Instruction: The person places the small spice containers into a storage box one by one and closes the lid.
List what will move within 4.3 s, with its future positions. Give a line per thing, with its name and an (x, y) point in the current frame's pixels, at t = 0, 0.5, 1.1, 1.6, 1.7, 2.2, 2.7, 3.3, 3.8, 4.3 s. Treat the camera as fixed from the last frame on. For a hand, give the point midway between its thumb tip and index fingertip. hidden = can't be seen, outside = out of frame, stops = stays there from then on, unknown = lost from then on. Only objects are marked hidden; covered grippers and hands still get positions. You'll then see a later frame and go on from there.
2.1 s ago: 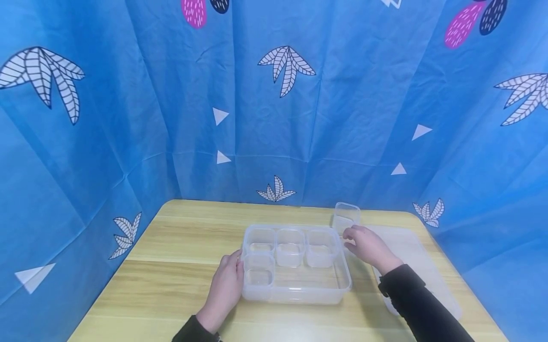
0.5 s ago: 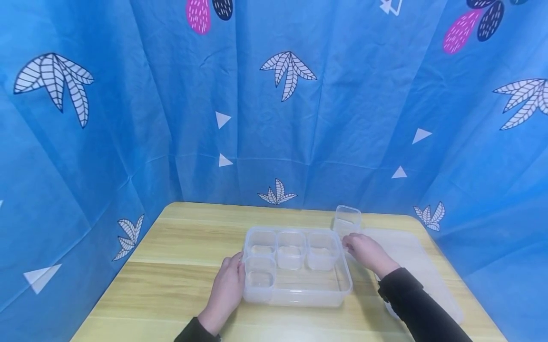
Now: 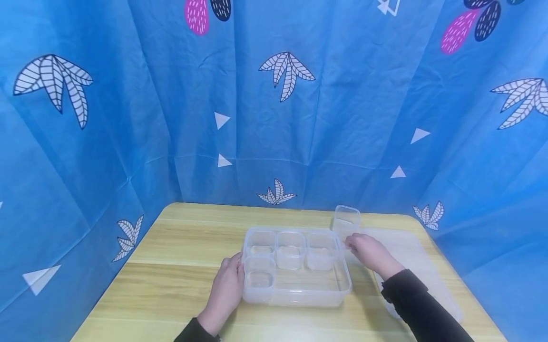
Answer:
small clear plastic spice container: (353, 250) (353, 244) (353, 237) (349, 238) (347, 239) (339, 240) (325, 244) (312, 249) (299, 258) (291, 262)
right hand: (344, 249) (349, 244) (351, 239) (346, 238) (344, 239) (334, 244) (320, 252) (308, 259) (294, 265) (287, 272)

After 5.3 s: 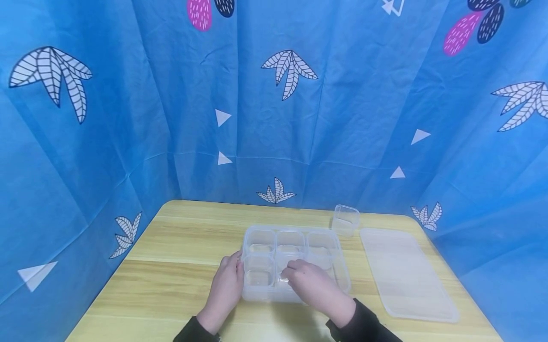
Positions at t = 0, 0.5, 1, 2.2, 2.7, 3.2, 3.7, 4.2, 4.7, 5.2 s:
right hand: (280, 281) (279, 285) (278, 287) (278, 288) (278, 286) (284, 278) (300, 263) (315, 250) (325, 239) (328, 233)

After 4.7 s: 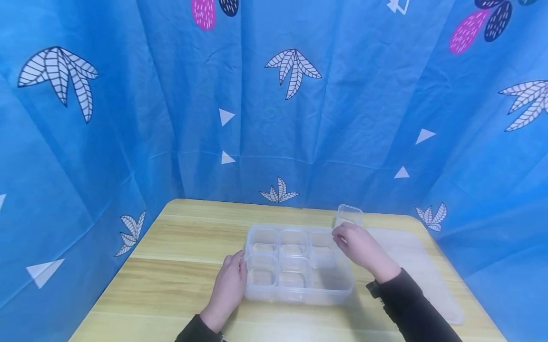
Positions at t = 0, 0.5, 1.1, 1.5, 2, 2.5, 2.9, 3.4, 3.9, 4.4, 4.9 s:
small clear plastic spice container: (348, 219) (348, 219) (348, 219) (349, 219) (348, 219) (348, 220) (346, 223) (348, 228) (352, 231) (354, 228) (357, 226)
right hand: (328, 239) (331, 233) (337, 223) (338, 220) (339, 222) (339, 224) (339, 227) (342, 230) (344, 230) (347, 225) (351, 223)

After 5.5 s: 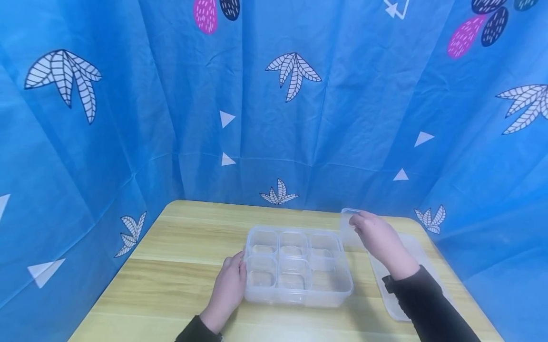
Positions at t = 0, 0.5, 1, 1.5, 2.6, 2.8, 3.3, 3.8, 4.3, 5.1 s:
small clear plastic spice container: (354, 227) (350, 232) (344, 240) (340, 250) (329, 263) (328, 264) (328, 267) (328, 269) (328, 271) (328, 274)
right hand: (349, 227) (346, 235) (341, 246) (338, 256) (327, 269) (326, 271) (325, 275) (323, 279) (323, 281) (322, 286)

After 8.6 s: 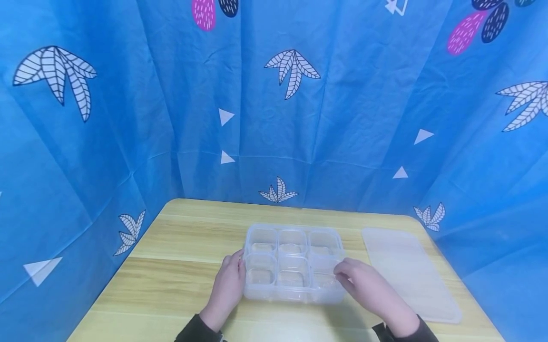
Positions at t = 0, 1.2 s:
right hand: (329, 279) (370, 268)

